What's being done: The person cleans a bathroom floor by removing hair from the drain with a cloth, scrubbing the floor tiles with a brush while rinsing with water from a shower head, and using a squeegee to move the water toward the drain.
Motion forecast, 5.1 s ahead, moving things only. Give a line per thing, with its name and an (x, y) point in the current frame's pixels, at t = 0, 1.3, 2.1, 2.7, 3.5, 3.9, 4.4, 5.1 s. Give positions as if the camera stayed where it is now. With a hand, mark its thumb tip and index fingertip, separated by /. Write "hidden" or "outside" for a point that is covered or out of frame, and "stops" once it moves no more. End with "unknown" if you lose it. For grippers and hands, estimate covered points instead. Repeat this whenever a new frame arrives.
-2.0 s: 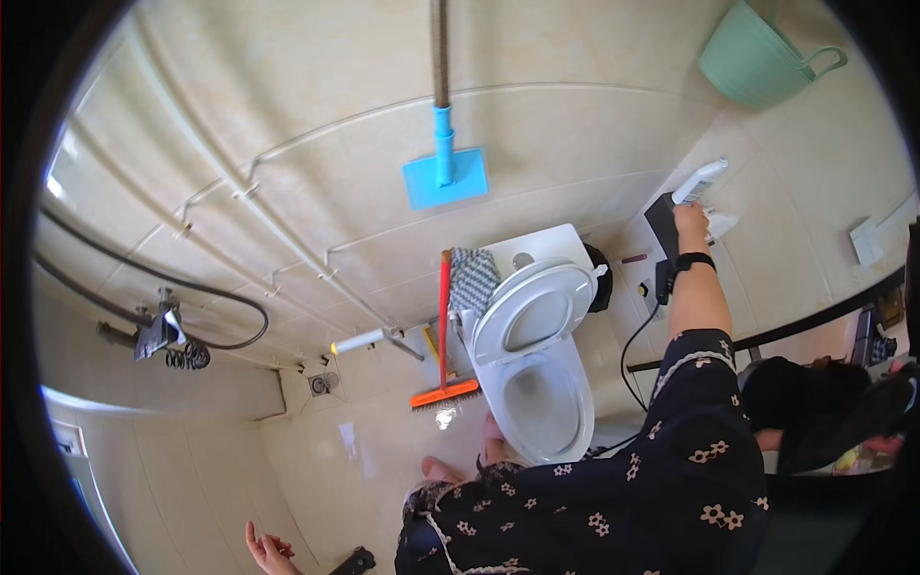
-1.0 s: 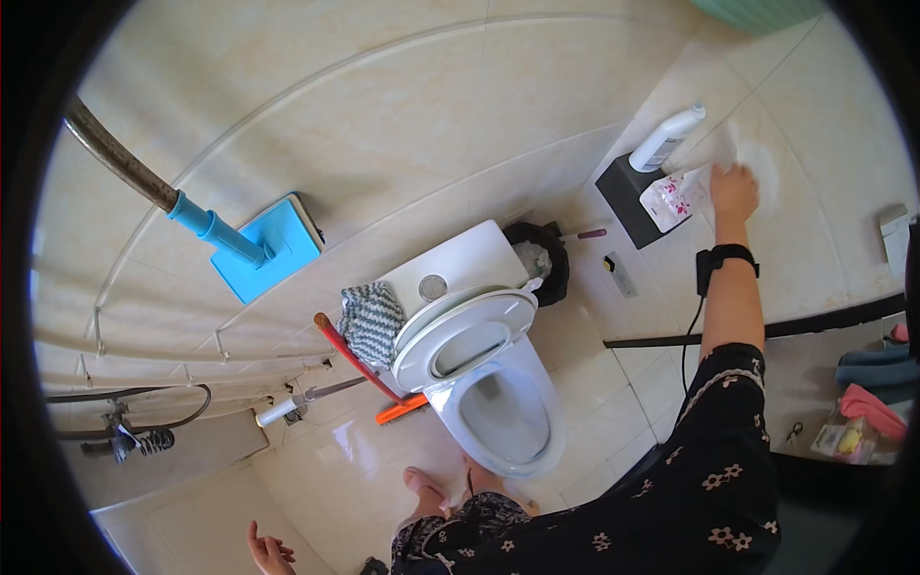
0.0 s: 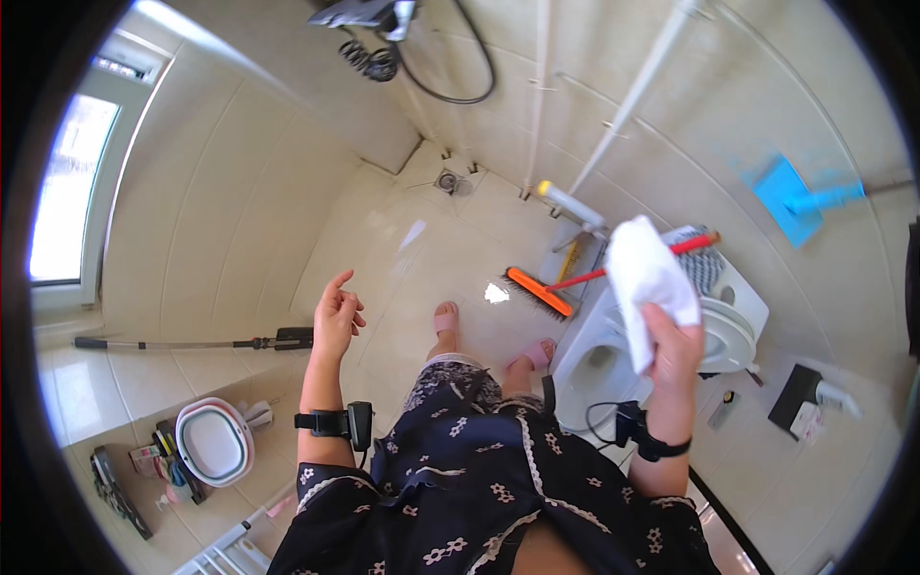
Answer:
white paper tissue: (650, 285) (471, 202) (464, 198) (482, 200) (457, 187) (457, 173) (446, 180) (463, 200)
left hand: (354, 295)/(351, 274) (424, 225)/(429, 223) (410, 210)/(415, 210) (409, 207)/(415, 207) (404, 207)/(409, 205) stops
right hand: (651, 305)/(663, 270) (477, 194)/(487, 194) (475, 189)/(479, 191) (487, 194)/(500, 197) (459, 195)/(461, 180) (465, 174)/(468, 171) (456, 181)/(457, 178) (476, 203)/(471, 199)

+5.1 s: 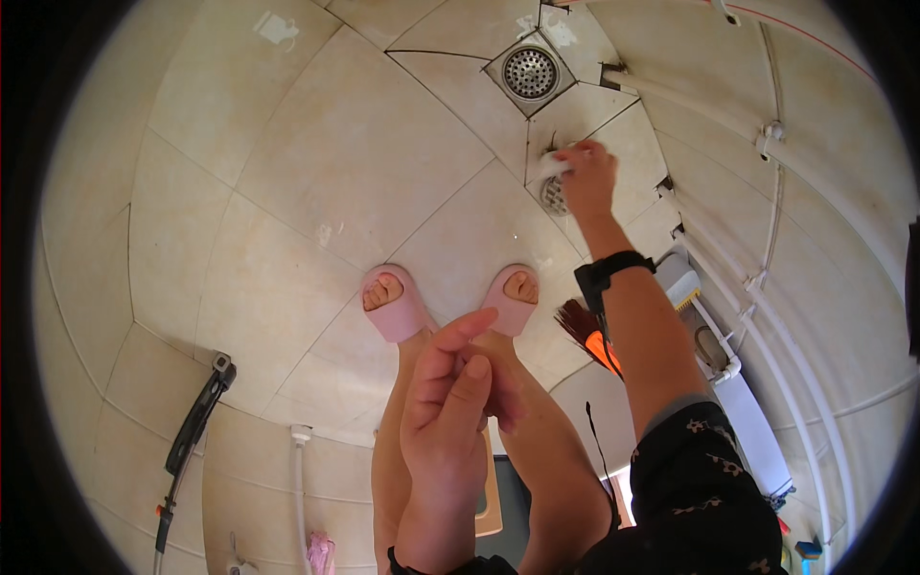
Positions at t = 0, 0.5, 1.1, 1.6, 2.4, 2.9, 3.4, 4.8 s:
white paper tissue: (552, 165) (543, 176) (610, 156) (595, 239) (664, 317) outside hidden outside
round slotted metal drain cover: (555, 194) (559, 167) (565, 132) (572, 200) (617, 290) outside hidden hidden
clump of dark hair: hidden (546, 162) (613, 149) (591, 230) (668, 321) outside hidden outside
right hand: (570, 173)/(561, 157) (547, 177)/(565, 167) (605, 163)/(606, 149) (583, 239)/(585, 223) (658, 323)/(670, 297) outside/(746, 568) unknown

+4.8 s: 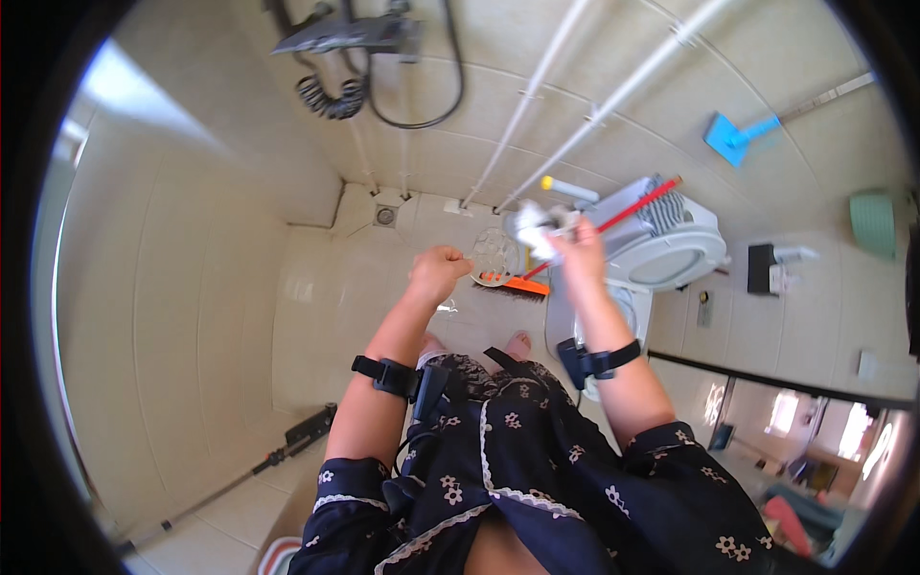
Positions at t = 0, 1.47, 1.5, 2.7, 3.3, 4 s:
white paper tissue: (540, 229) (696, 300) (698, 298) (715, 312) hidden hidden
round slotted metal drain cover: (493, 259) (664, 321) (664, 320) (633, 295) (562, 292) (420, 287)
clump of dark hair: (558, 223) (700, 294) (702, 292) hidden hidden hidden
left hand: (469, 266)/(462, 269) (674, 314)/(665, 310) (674, 313)/(665, 309) (658, 290)/(649, 285) (578, 294)/(571, 297) (423, 286)/(417, 295)
right hand: (544, 234)/(554, 216) (700, 311)/(707, 304) (700, 310)/(707, 303) (716, 314)/(714, 316) (716, 280)/(718, 277) (611, 331)/(607, 326)

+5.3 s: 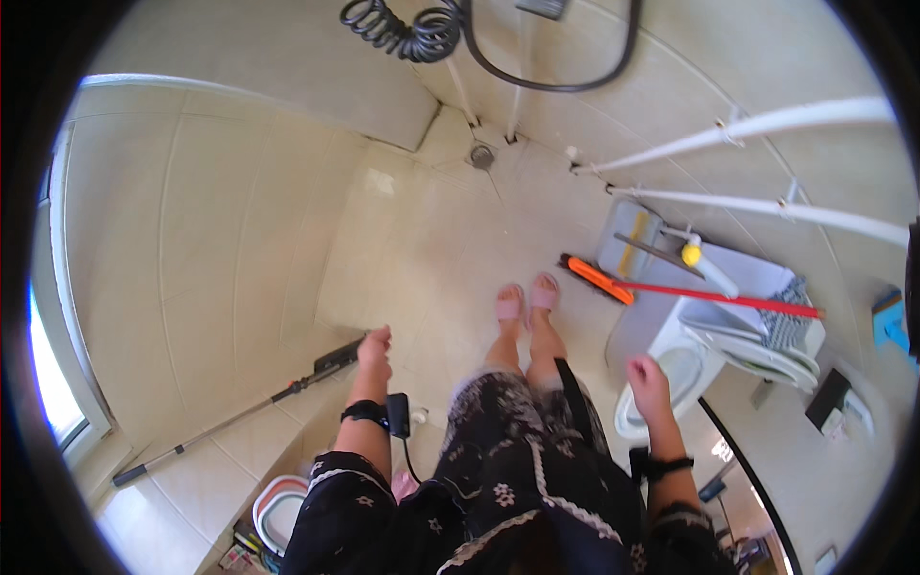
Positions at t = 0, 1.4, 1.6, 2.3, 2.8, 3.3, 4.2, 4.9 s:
orange floor brush with red handle: (598, 279) (602, 278) (584, 269) (561, 286) (533, 245) (533, 253) (669, 210) (523, 258)
grey long-handled dustpan: (631, 240) (631, 240) (631, 240) (537, 232) (479, 228) stops
left hand: (385, 327)/(386, 332) (616, 270)/(625, 235) (725, 280)/(743, 262) (452, 334)/(447, 325) (393, 336)/(369, 312) (435, 325)/(422, 322) (403, 374)/(422, 338) (402, 370)/(429, 332)
right hand: (630, 367)/(631, 361) (769, 296)/(772, 287) (766, 323)/(765, 315) (746, 345)/(749, 342) (688, 286)/(688, 272) (682, 262)/(669, 237) (672, 237)/(657, 212) (627, 253)/(608, 229)

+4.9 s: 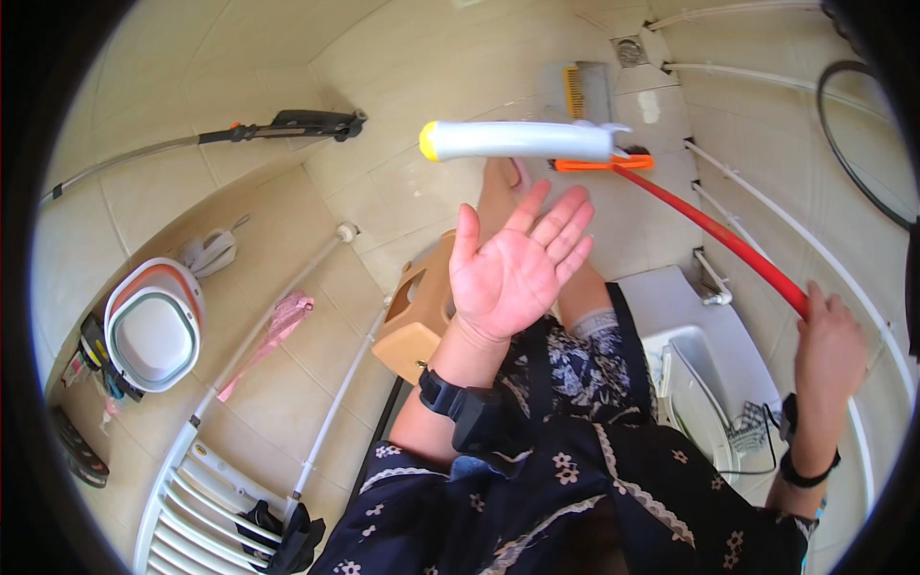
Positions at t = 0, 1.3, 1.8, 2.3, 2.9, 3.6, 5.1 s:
orange floor brush with red handle: (604, 164) (661, 188) (658, 175) (665, 174) (770, 253) (743, 190) (695, 291)
left hand: (467, 204)/(554, 179) (706, 236)/(781, 246) (715, 238)/(785, 247) (183, 143)/(214, 83) (796, 361)/(777, 304) (696, 316)/(690, 329) (529, 390)/(553, 344)
right hand: (809, 324)/(818, 293) (724, 367)/(767, 353) (735, 343)/(767, 348) (773, 344)/(793, 341) (832, 476)/(842, 480) unknown

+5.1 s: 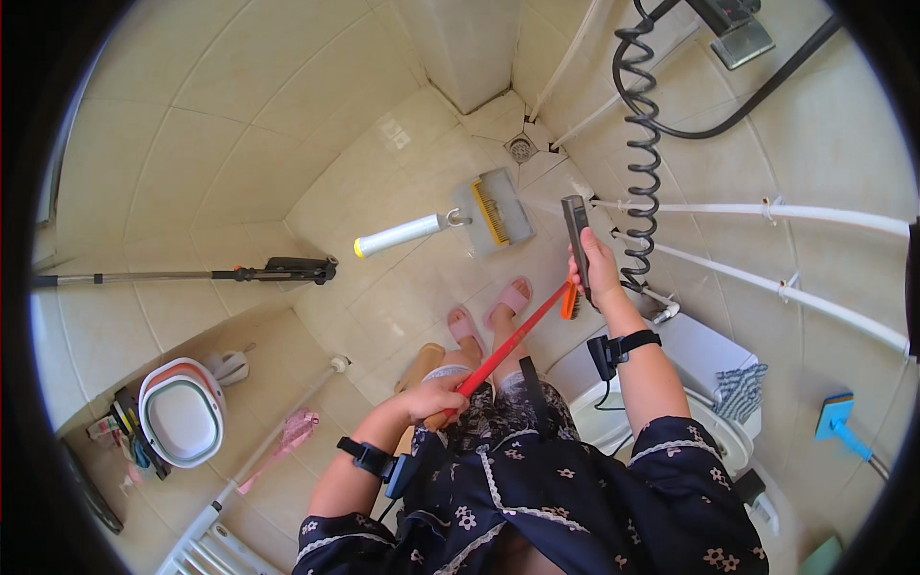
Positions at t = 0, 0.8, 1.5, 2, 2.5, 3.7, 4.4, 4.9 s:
orange floor brush with red handle: (571, 295) (527, 336) (511, 342) (486, 362) (488, 366) (546, 331) (569, 328) (550, 337)
dark handheld sprayer with coiled hose: (578, 234) (533, 323) (503, 338) (484, 360) (506, 350) (580, 322) (612, 313) (630, 318)
left hand: (468, 406)/(484, 376) (413, 400)/(415, 382) (431, 410)/(429, 395) (434, 411)/(431, 400) (438, 407)/(434, 397) (450, 417)/(443, 403) (450, 422)/(442, 404) (384, 466)/(382, 451)
right hand: (587, 227)/(571, 250) (546, 322)/(532, 335) (506, 347)/(511, 354) (485, 381)/(503, 362) (509, 358)/(519, 367) (591, 316)/(571, 328) (623, 307)/(607, 324) (643, 308)/(626, 328)

